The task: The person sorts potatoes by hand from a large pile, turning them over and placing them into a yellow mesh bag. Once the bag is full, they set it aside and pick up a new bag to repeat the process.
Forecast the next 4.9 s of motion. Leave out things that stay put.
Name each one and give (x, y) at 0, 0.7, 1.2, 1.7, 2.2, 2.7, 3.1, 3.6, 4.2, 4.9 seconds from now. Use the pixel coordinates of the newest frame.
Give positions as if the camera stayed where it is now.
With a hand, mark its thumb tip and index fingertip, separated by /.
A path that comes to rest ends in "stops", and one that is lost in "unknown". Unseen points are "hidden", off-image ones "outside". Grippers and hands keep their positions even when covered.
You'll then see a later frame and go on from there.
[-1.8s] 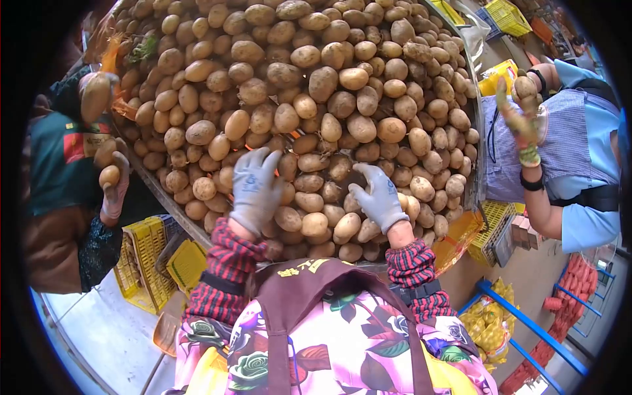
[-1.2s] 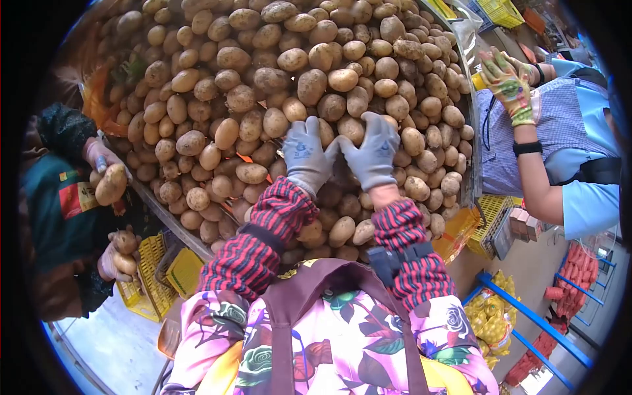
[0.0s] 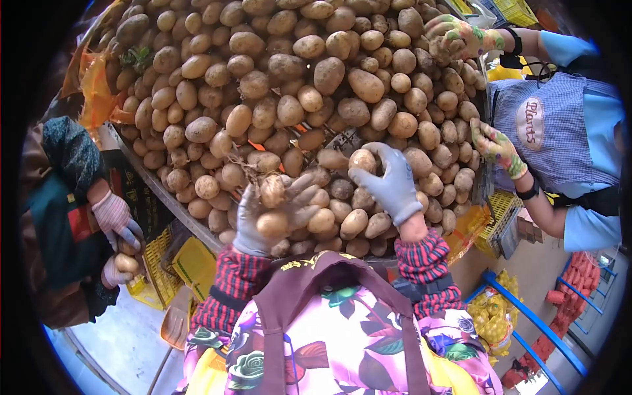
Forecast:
small round potato: (273, 225) (296, 263) (260, 284) (260, 278) (273, 285) (256, 298) (317, 321) hidden hidden hidden
small rough potato: (273, 191) (300, 237) (255, 260) (252, 254) (272, 259) (262, 276) (334, 312) hidden hidden hidden
small round potato: (362, 162) (320, 251) (277, 268) (276, 261) (297, 271) (282, 291) (334, 324) hidden hidden hidden
small speckled potato: hidden hidden hidden (336, 209) (308, 243) (296, 274) (353, 319) hidden hidden hidden
stringy root with tiny tuber: hidden hidden hidden (345, 178) (315, 216) (399, 356) (410, 387) (415, 389) (328, 311) hidden
left hand: (245, 181)/(286, 177) (283, 222)/(319, 222) (235, 248)/(266, 245) (232, 242)/(264, 236) (248, 243)/(297, 225) (244, 260)/(291, 252) (341, 301)/(357, 308) (376, 364)/(398, 346) (324, 303)/(331, 300) (296, 263)/(295, 249)
right hand: (347, 177)/(361, 149) (379, 189)/(370, 176) (338, 196)/(348, 171) (337, 216)/(334, 195) (316, 245)/(311, 220) (435, 373)/(421, 373) outside outside/(421, 394) (325, 326)/(330, 302) (276, 278)/(278, 254)

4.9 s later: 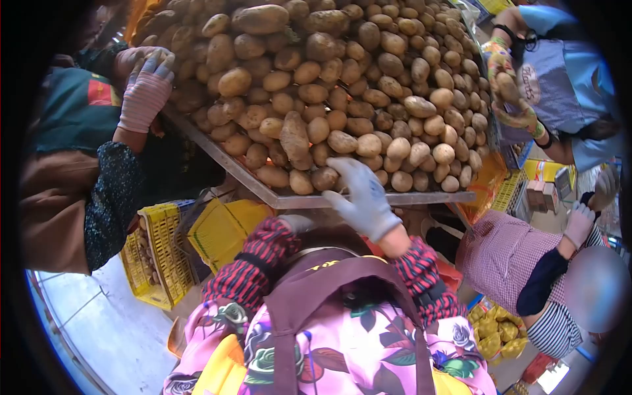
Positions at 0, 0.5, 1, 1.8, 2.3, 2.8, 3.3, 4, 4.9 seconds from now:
long knobbly potato: (294, 138) (301, 138) (358, 121) (340, 134) (343, 146) (255, 225) (290, 181) (468, 226) (485, 201)
left hand: (334, 216)/(330, 205) (276, 151)/(293, 146) (336, 109)/(369, 108) (315, 105)/(360, 110) (320, 122)/(358, 128) (238, 228)/(241, 216) (271, 210)/(282, 169) (437, 151)/(436, 160) (413, 133)/(412, 140)
right hand: (328, 194)/(332, 160) (308, 141)/(308, 120) (353, 127)/(363, 99) (350, 111)/(347, 99) (346, 108)/(336, 110) (361, 157)/(357, 132) (305, 196)/(301, 149) (479, 228)/(475, 217) (502, 203)/(496, 197)

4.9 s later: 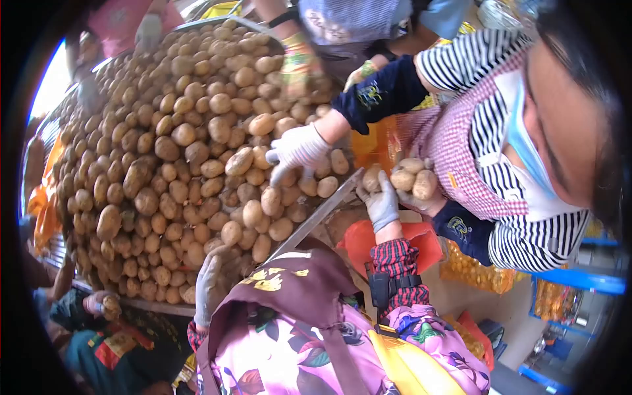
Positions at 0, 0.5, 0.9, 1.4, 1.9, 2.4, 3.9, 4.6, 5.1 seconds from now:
left hand: (213, 257)/(226, 247) (208, 257)/(219, 248) (209, 248)/(220, 238) (182, 213)/(204, 197) (144, 297)/(163, 289) (190, 292)/(224, 281) (208, 352)/(213, 319) (244, 347)/(250, 312) (250, 357)/(258, 327)
right hand: (386, 172)/(377, 168) (323, 162)/(338, 147) (241, 184)/(229, 152) (200, 233)/(188, 200) (210, 210)/(206, 204) (220, 306)/(208, 291) outside (276, 390)/(244, 357) outside/(255, 373)

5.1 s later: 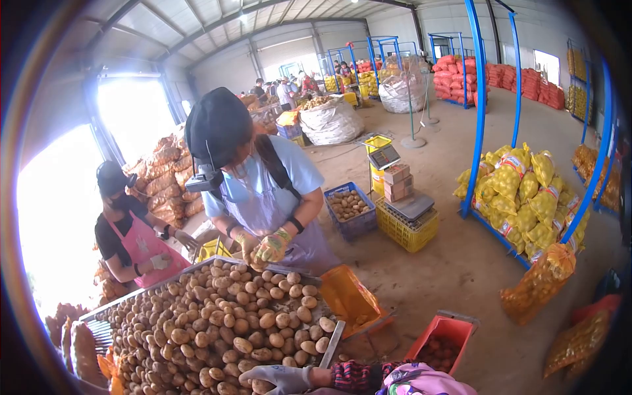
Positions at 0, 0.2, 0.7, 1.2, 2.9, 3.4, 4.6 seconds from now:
dirt-patched brown potato: hidden hidden hidden (245, 388) outside (231, 392) outside
large oblong yellow potato: hidden hidden hidden hidden hidden (178, 388) (196, 388)
left hand: (242, 372)/(249, 364) (237, 379)/(244, 370) (179, 394)/(185, 386) (229, 394)/(237, 388) outside outside/(242, 393) outside/(198, 394)
right hand: outside/(242, 379) (260, 394)/(248, 384) outside/(221, 383) outside/(233, 376) (246, 391)/(240, 387) outside/(222, 382) (197, 378)/(200, 383)

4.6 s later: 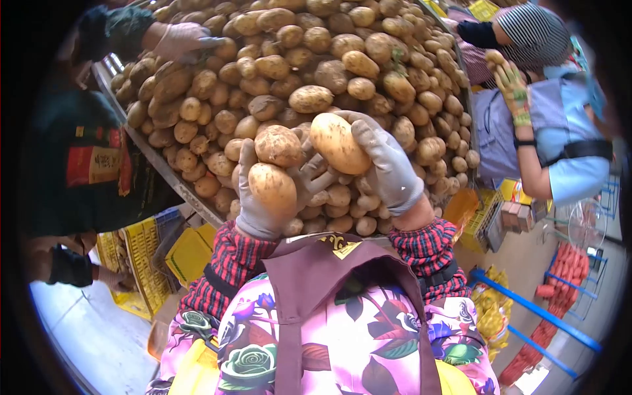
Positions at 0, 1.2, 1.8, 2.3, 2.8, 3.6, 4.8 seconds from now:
pale oval potato: (272, 188) (361, 250) (416, 271) (399, 313) (295, 258) (219, 218) hidden
dirt-patched brown potato: (278, 145) (382, 227) (433, 262) (413, 311) (306, 229) hidden hidden
large oblong yellow potato: (339, 143) (409, 254) (449, 292) (406, 332) (320, 254) hidden hidden
left hand: (236, 140)/(300, 126) (377, 203)/(391, 222) (436, 251)/(432, 265) (418, 301)/(412, 311) (276, 222)/(316, 217) (219, 225)/(221, 218) (293, 167)/(296, 162)
right hand: (355, 124)/(332, 123) (402, 263)/(418, 229) (451, 302)/(446, 281) (409, 336)/(408, 324) (332, 272)/(341, 227) (307, 188)/(302, 174) (443, 284)/(452, 276)

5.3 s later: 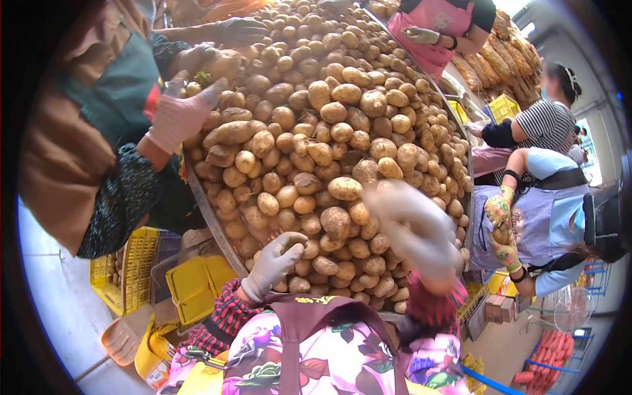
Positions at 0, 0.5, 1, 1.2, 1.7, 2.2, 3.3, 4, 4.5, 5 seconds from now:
large golden oval potato: (345, 189) (321, 212) (335, 227) (332, 224) (311, 230) (321, 250) (310, 264) (277, 276) (268, 296) (283, 295)
mottled brown potato: hidden (408, 156) (408, 156) (408, 156) (412, 156) (427, 196) (326, 236) (279, 252) (230, 277) (183, 307)
oblong tan potato: hidden hidden hidden (370, 222) (370, 222) (370, 222) (384, 234) (310, 250) (266, 256) (211, 295)
left hand: (303, 247)/(307, 241) (303, 194)/(329, 191) (318, 207)/(338, 208) (319, 206)/(336, 202) (299, 202)/(321, 206) (322, 218)/(339, 234) (307, 225)/(339, 228) (256, 245)/(288, 237) (214, 273)/(233, 265) (170, 307)/(188, 291)
right hand: (378, 236)/(374, 208) (318, 219)/(326, 187) (347, 197)/(340, 192) (330, 224)/(336, 196) (403, 167)/(415, 156) (444, 197)/(433, 176) (397, 231)/(390, 209) (300, 281)/(298, 247) (263, 318)/(256, 282) (273, 311)/(267, 279)

